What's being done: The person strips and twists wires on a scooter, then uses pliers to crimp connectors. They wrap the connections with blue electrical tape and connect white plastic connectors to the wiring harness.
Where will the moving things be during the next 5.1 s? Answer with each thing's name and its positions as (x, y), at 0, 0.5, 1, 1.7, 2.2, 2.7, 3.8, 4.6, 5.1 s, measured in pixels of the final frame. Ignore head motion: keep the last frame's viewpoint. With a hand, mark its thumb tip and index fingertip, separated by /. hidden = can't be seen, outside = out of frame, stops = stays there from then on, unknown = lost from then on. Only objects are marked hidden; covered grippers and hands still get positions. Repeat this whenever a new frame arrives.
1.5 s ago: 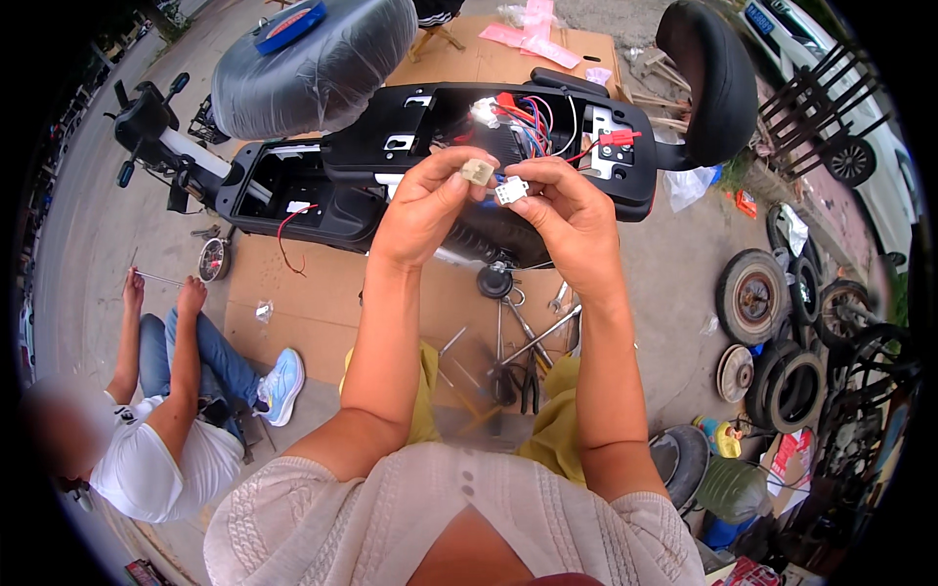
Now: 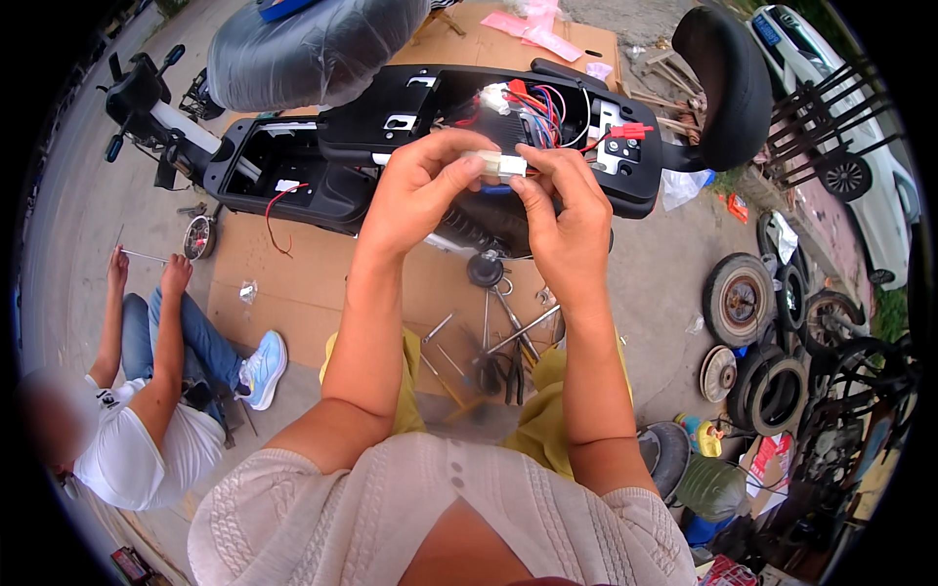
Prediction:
translucent beige plastic connector: (487, 164) (490, 167) (492, 164) (493, 185) (493, 190) (503, 183) (501, 194) (495, 183) (507, 177)
white plastic multi-pin connector: (513, 167) (509, 169) (510, 167) (504, 187) (502, 192) (518, 184) (511, 195) (514, 183) (521, 179)
left hand: (482, 161)/(491, 151) (484, 166)/(498, 156) (495, 167)/(507, 153) (491, 186)/(499, 160) (502, 192)/(515, 147) (505, 191)/(508, 180) (503, 192)/(489, 193) (496, 196)/(498, 175) (505, 181)/(510, 169)
right hand: (521, 180)/(524, 153) (521, 181)/(523, 153) (518, 186)/(523, 157) (512, 205)/(512, 177) (506, 205)/(507, 181) (522, 199)/(520, 170) (512, 209)/(510, 181) (523, 198)/(521, 171) (527, 194)/(524, 175)

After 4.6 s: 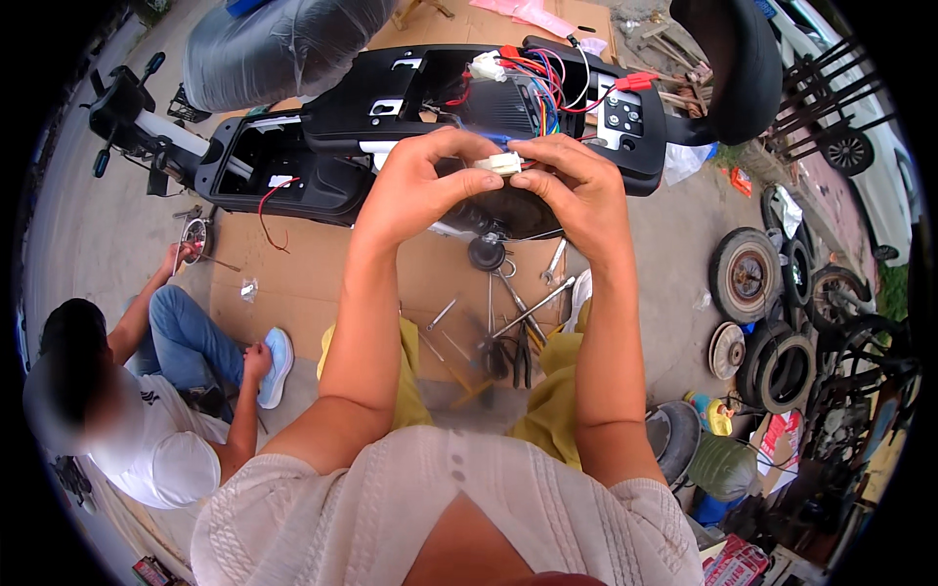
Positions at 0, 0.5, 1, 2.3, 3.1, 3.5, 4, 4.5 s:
translucent beige plastic connector: (490, 164) (503, 157) (498, 157) (423, 157) (380, 87) (358, 92) (358, 87) (467, 69)
white plastic multi-pin connector: (510, 163) (518, 158) (511, 158) (443, 152) (387, 71) (365, 77) (363, 73) (484, 57)
metal controller box with colored wires: (500, 103) (500, 103) (500, 103) (500, 103) (436, 88) (465, 90) (496, 44) (565, 2)
left hand: (491, 177)/(493, 155) (501, 162)/(505, 149) (495, 163)/(497, 154) (411, 122)/(425, 136) (467, 139)/(400, 71) (426, 115)/(384, 80) (404, 103)/(387, 74) (370, 102)/(387, 99)
right hand: (521, 178)/(517, 150) (525, 174)/(521, 154) (514, 173)/(516, 151) (506, 119)/(549, 77) (446, 44)/(458, 37) (499, 108)/(509, 55) (486, 94)/(484, 16) (525, 37)/outside

